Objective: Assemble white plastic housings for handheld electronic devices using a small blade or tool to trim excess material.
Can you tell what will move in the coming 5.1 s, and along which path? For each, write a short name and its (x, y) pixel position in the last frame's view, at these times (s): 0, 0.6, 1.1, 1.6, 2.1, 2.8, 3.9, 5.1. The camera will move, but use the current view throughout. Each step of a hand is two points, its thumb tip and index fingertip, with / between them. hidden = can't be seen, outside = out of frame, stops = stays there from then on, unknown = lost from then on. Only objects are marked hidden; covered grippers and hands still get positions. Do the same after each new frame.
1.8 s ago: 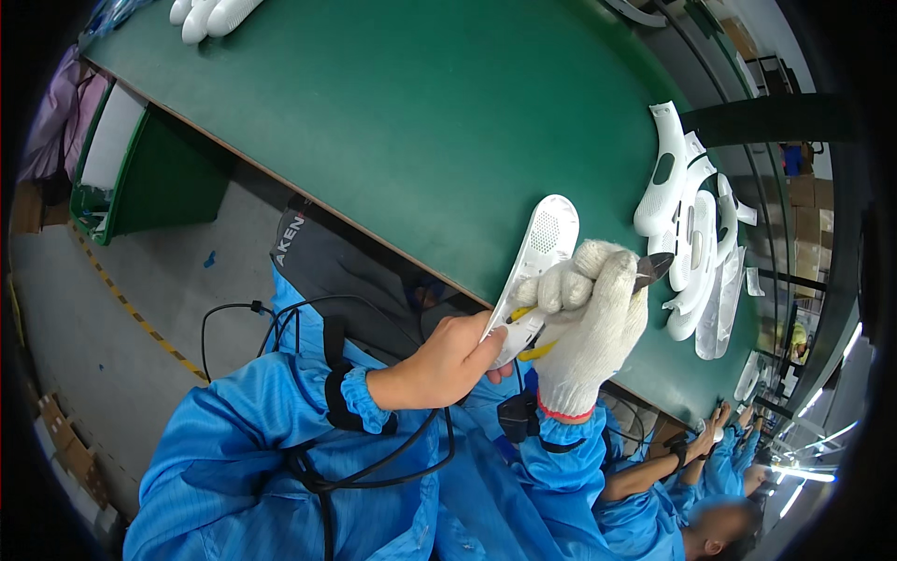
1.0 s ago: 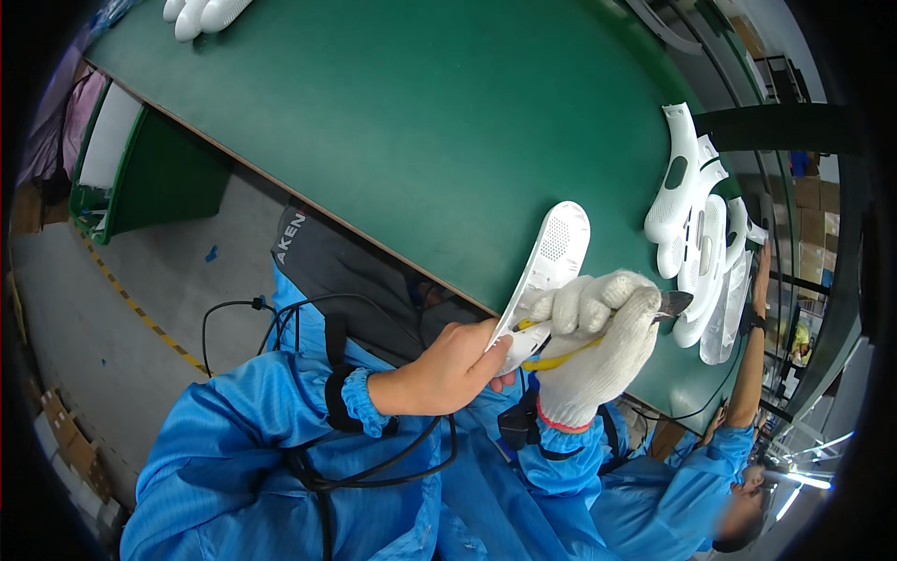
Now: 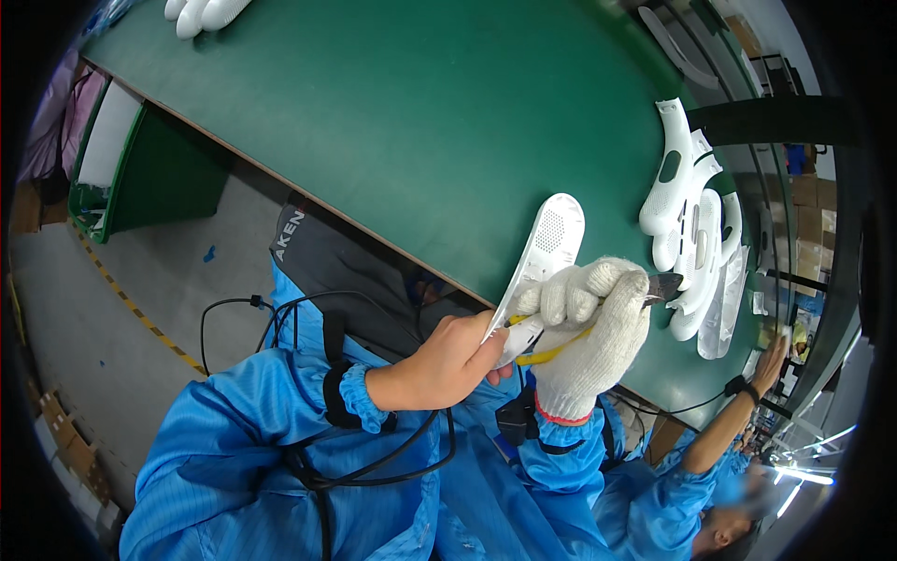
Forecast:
yellow-handled cutters: (617, 309) (612, 302) (615, 299) (611, 288) (614, 290) (600, 296) (603, 194) (766, 269)
white curved plastic housing: (534, 278) (535, 282) (537, 278) (536, 279) (536, 287) (520, 274) (600, 9) (682, 90)
left hand: (504, 334)/(513, 338) (506, 335)/(509, 342) (506, 330)/(517, 335) (505, 331)/(514, 341) (502, 340)/(509, 337) (493, 329)/(505, 333) outside (540, 100)/(576, 62)
right hand: (644, 278)/(599, 285) (635, 262)/(596, 273) (645, 260)/(603, 261) (633, 249)/(593, 264) (638, 256)/(595, 264) (631, 254)/(589, 265) (616, 144)/(580, 157) (775, 248)/(770, 250)

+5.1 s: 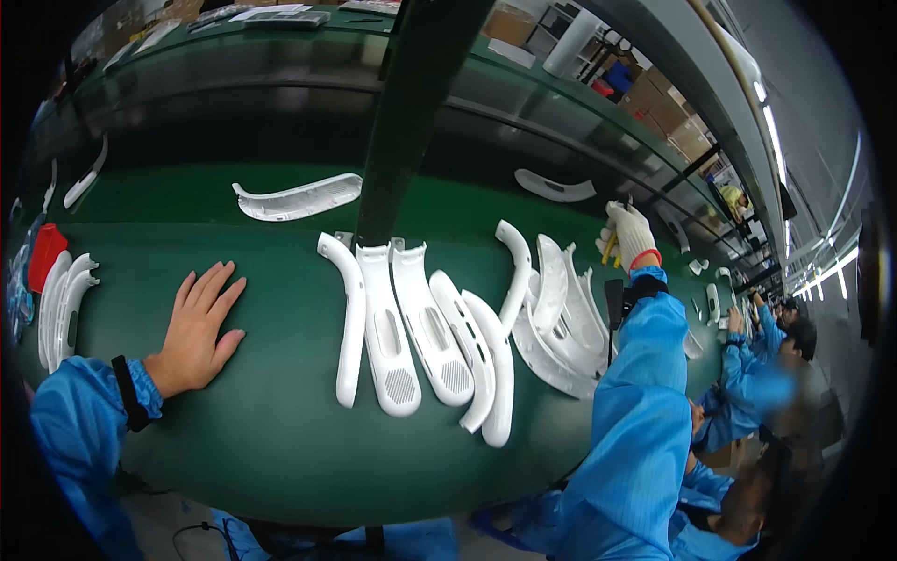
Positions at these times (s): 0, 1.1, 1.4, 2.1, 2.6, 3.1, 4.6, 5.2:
yellow-handled cutters: (619, 231) hidden hidden hidden (676, 190) (408, 431) (284, 504) (281, 487)
white curved plastic housing: (555, 188) hidden hidden hidden (609, 200) (339, 498) (311, 517) (313, 525)
right hand: (611, 204)/(610, 210) (554, 181)/(576, 173) (567, 192)/(575, 188) (575, 168)/(580, 159) (669, 157)/(662, 149) (364, 403)/(355, 374) (265, 483)/(263, 474) (263, 460)/(265, 465)

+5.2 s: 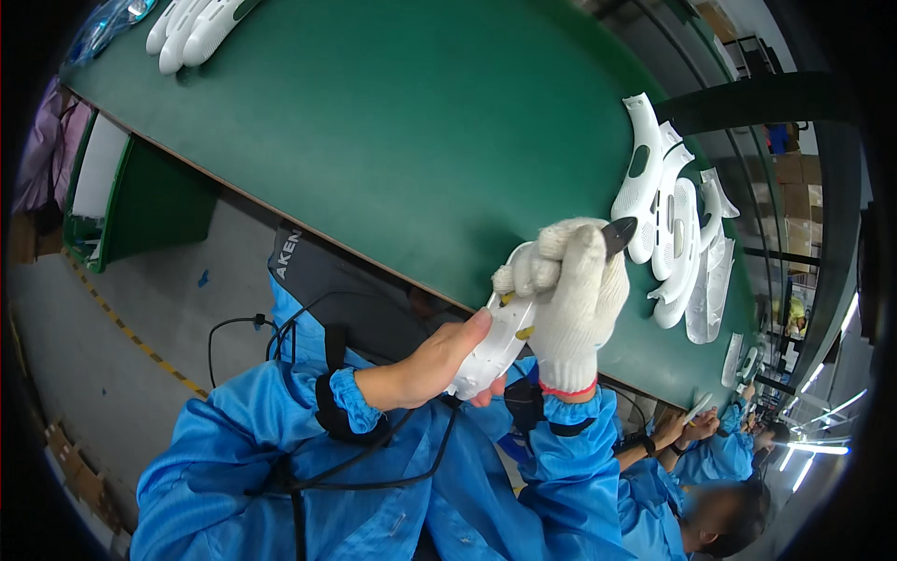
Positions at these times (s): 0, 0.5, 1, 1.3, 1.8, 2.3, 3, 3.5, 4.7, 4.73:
yellow-handled cutters: (580, 266) (585, 257) (603, 262) (603, 279) (599, 273) (598, 277) (590, 294) stops
white curved plastic housing: (499, 331) (503, 332) (506, 326) (509, 326) (507, 330) (504, 325) (514, 287) stops
left hand: (480, 307)/(512, 358) (484, 312)/(512, 363) (492, 307)/(536, 349) (491, 312)/(532, 348) (489, 319)/(531, 359) (486, 324)/(521, 349) (497, 335)/(513, 342) (498, 340)/(513, 344) (495, 338)/(507, 349) (495, 339)/(507, 350)
right hand: (596, 230)/(559, 238) (596, 222)/(560, 232) (621, 223)/(583, 240) (621, 237)/(584, 250) (613, 231)/(579, 242) (620, 239)/(581, 250) (616, 257)/(573, 269) (613, 262)/(574, 271) (603, 257)/(570, 269) (602, 257)/(570, 266)

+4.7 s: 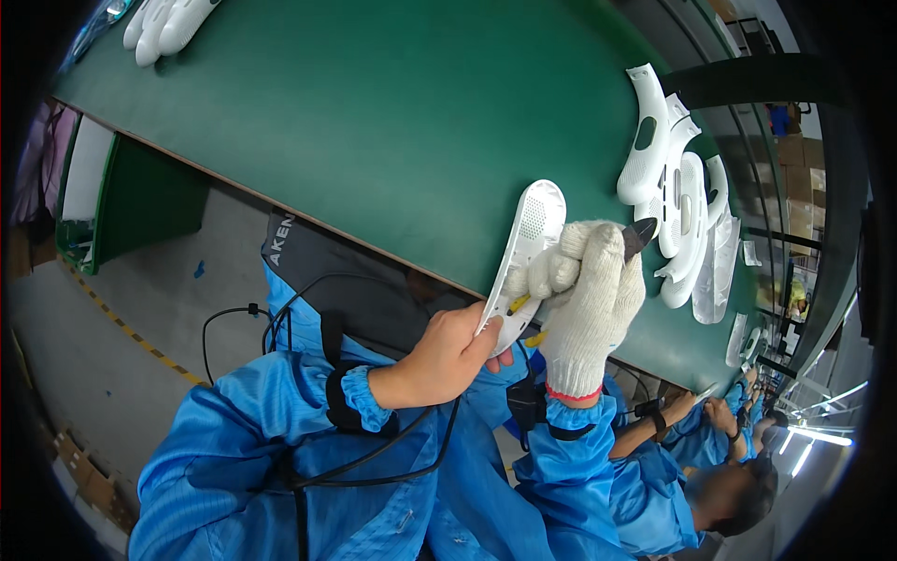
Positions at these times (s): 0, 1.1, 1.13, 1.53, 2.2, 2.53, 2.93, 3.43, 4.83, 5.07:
yellow-handled cutters: (597, 269) (652, 313) (654, 308) (620, 248) (606, 249) (606, 250) (609, 245) (667, 314) (569, 218) (572, 221)
white curved plastic housing: (519, 266) (572, 302) (574, 297) (545, 14) outside stops
white curved plastic housing: hidden outside outside outside outside outside outside (505, 263) (493, 297) (493, 304)
left hand: (498, 319)/(511, 330) (489, 337)/(577, 290) (489, 332)/(577, 285) (467, 4)/outside outside outside outside (570, 200)/(558, 174) (476, 293)/(513, 331) (477, 297)/(509, 340)
right hand: (611, 232)/(576, 241) (675, 297)/(648, 240) (676, 293)/(650, 239) (628, 220)/(603, 198) (603, 224)/(584, 207) (598, 228)/(578, 208) (617, 219)/(596, 196) (703, 289)/(669, 266) (587, 163)/(548, 175) (585, 166)/(548, 175)

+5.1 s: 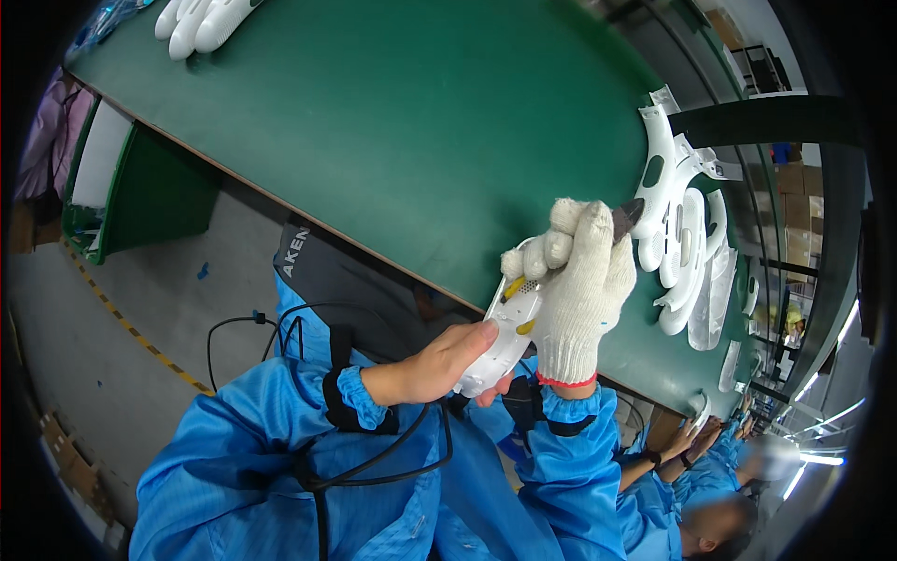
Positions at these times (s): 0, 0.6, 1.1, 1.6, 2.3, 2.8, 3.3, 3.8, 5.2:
yellow-handled cutters: (583, 252) (599, 267) (597, 264) (606, 274) (599, 289) (594, 296) (598, 288) (592, 289) (655, 325)
white curved plastic housing: (505, 325) (511, 320) (514, 323) (513, 321) (525, 282) (527, 285) (528, 285) (521, 287) (569, 340)
left hand: (490, 319)/(516, 360) (496, 304)/(534, 340) (495, 316)/(535, 360) (497, 306)/(535, 354) (505, 331)/(517, 339) (506, 336)/(514, 344) (505, 329)/(516, 344) (498, 334)/(507, 349) (494, 357)/(529, 302)
right hand: (598, 203)/(563, 210) (620, 221)/(587, 231) (614, 219)/(581, 230) (626, 230)/(589, 236) (621, 244)/(582, 243) (613, 256)/(579, 250) (613, 244)/(580, 256) (609, 249)/(572, 251) (692, 324)/(660, 258)

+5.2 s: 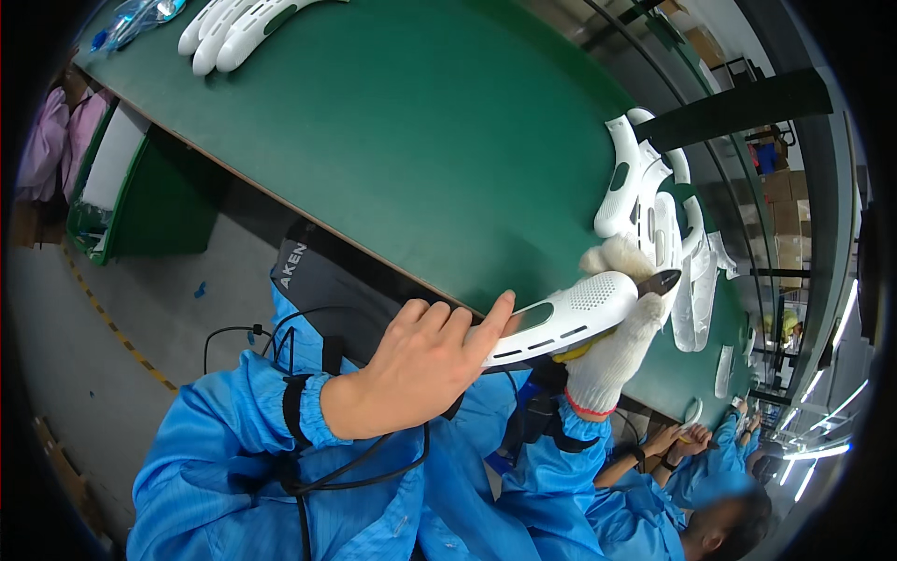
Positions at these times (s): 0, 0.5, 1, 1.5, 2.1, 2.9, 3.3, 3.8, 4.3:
yellow-handled cutters: (626, 310) (624, 313) (620, 296) (570, 265) (565, 263) (608, 305) (615, 307) (616, 306) (612, 299)
white curved plastic housing: (540, 324) (532, 318) (503, 304) (488, 316) (489, 318) (518, 324) (510, 316) (515, 297) (523, 275)
left hand: (474, 354)/(503, 296) (468, 344)/(536, 307) (472, 348)/(481, 328) (475, 345)/(488, 345) (474, 347)/(489, 349) (460, 364)/(493, 298) (466, 341)/(523, 308) (483, 321)/(512, 298) (483, 284)/(522, 259)
right hand: (660, 300)/(627, 250) (639, 297)/(607, 260) (654, 265)/(618, 254) (587, 231)/(551, 232) (581, 229)/(542, 242) (618, 277)/(602, 242) (623, 290)/(601, 261) (616, 285)/(602, 275) (621, 274)/(606, 261)

